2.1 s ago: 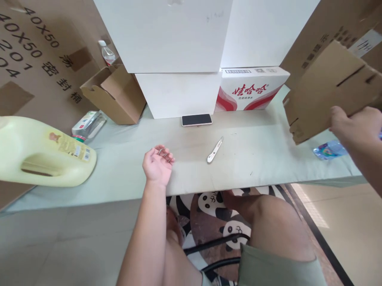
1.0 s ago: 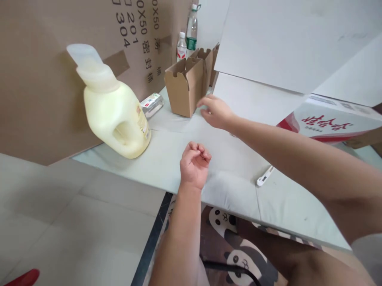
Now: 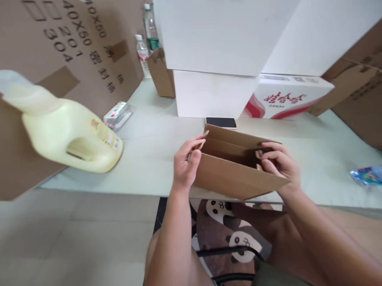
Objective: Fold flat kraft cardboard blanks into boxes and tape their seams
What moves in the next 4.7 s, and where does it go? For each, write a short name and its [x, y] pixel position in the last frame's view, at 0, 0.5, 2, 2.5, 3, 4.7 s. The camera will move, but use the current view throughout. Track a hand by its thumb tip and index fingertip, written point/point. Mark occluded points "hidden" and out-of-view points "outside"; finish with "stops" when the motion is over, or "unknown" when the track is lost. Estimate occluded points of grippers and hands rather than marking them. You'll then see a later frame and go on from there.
kraft cardboard box: [236, 164] [227, 163] [228, 142] [224, 146] [205, 158] [228, 163]
white utility knife: [240, 159] [240, 159] [240, 159] [240, 159] [240, 159] [251, 162]
right hand: [262, 160]/[262, 165] [271, 164]/[281, 145] [258, 174]/[250, 150] [269, 165]/[259, 154] [251, 170]/[239, 163] [257, 177]/[254, 181]

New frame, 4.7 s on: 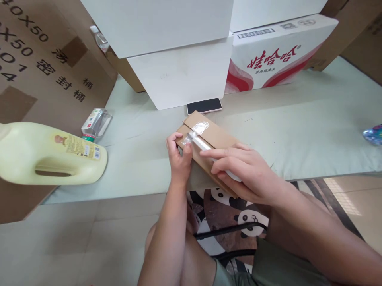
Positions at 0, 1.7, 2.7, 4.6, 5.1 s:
kraft cardboard box: [212, 151] [215, 154] [207, 139] [193, 152] [219, 186]
white utility knife: [212, 154] [282, 121] [259, 124] stops
left hand: [188, 142]/[181, 137] [184, 142]/[175, 137] [173, 143]/[171, 137] [153, 145]/[155, 145] unknown
right hand: [219, 171]/[216, 176] [275, 139]/[270, 144] [250, 142]/[241, 127] [239, 144]/[241, 132] [238, 151]/[243, 158]

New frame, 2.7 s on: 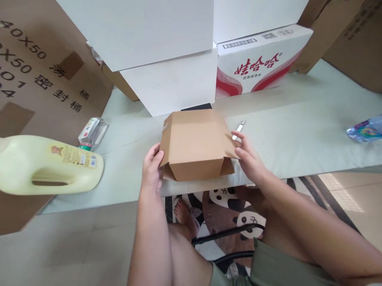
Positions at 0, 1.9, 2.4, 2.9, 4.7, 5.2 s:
kraft cardboard box: [196, 145] [184, 157] [210, 189] [195, 175] [318, 39] [318, 39]
left hand: [164, 149]/[163, 144] [145, 152]/[149, 152] unknown
right hand: [235, 146]/[229, 132] [227, 148]/[230, 136] [225, 154]/[232, 161] [225, 154]/[220, 145] [308, 80]/[322, 65] unknown

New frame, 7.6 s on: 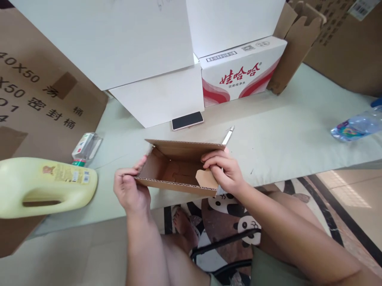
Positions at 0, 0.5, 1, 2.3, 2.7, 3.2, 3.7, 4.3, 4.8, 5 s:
kraft cardboard box: [180, 168] [189, 168] [187, 171] [197, 157] [187, 172] [191, 172] [191, 172] [189, 174] [196, 177] [196, 177]
white utility knife: [227, 137] [227, 137] [227, 137] [227, 137] [227, 137] [222, 146] [235, 142] [210, 179] [218, 183] [218, 181]
left hand: [128, 176]/[136, 175] [135, 176]/[143, 173] [147, 167]/[145, 160] [181, 170]/[181, 172] [156, 164]/[155, 156] [157, 165]/[155, 156] [156, 164]/[155, 156] [156, 164]/[155, 156] [161, 161]/[162, 155] [164, 160]/[164, 155]
right hand: [212, 164]/[204, 171] [212, 166]/[216, 146] [214, 170]/[212, 169] [212, 165]/[204, 164] [213, 159]/[206, 153] [221, 159]/[219, 154] [228, 160]/[225, 157] [206, 201]/[199, 188] [213, 198]/[206, 190] [215, 195]/[209, 191]

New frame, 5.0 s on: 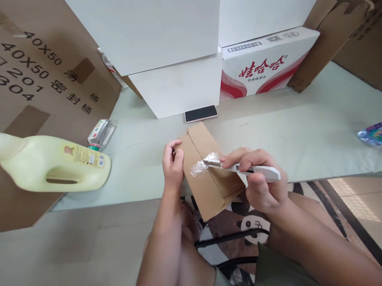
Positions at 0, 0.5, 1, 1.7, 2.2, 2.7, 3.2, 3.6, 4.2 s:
kraft cardboard box: [207, 170] [208, 170] [207, 170] [202, 156] [203, 151] [197, 149] stops
white utility knife: [245, 169] [245, 183] [245, 154] [245, 134] stops
left hand: [181, 148]/[181, 143] [181, 149]/[182, 143] [174, 148]/[173, 143] [165, 147]/[174, 147] [171, 150]/[166, 146] [161, 149]/[161, 141] stops
right hand: [250, 180]/[239, 176] [258, 196]/[246, 200] unknown

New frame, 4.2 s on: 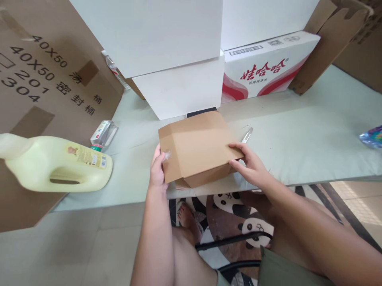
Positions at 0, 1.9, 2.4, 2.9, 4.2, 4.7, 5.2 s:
kraft cardboard box: [199, 149] [196, 160] [191, 161] [186, 158] [192, 150] [330, 116] [311, 28]
left hand: [165, 151]/[166, 140] [157, 153]/[161, 155] [152, 151]/[159, 152] unknown
right hand: [228, 160]/[227, 147] [240, 150]/[240, 137] [234, 154]/[234, 143] [234, 147]/[235, 148] [247, 156]/[234, 162] [341, 145]/[357, 152] [319, 100]/[357, 78]

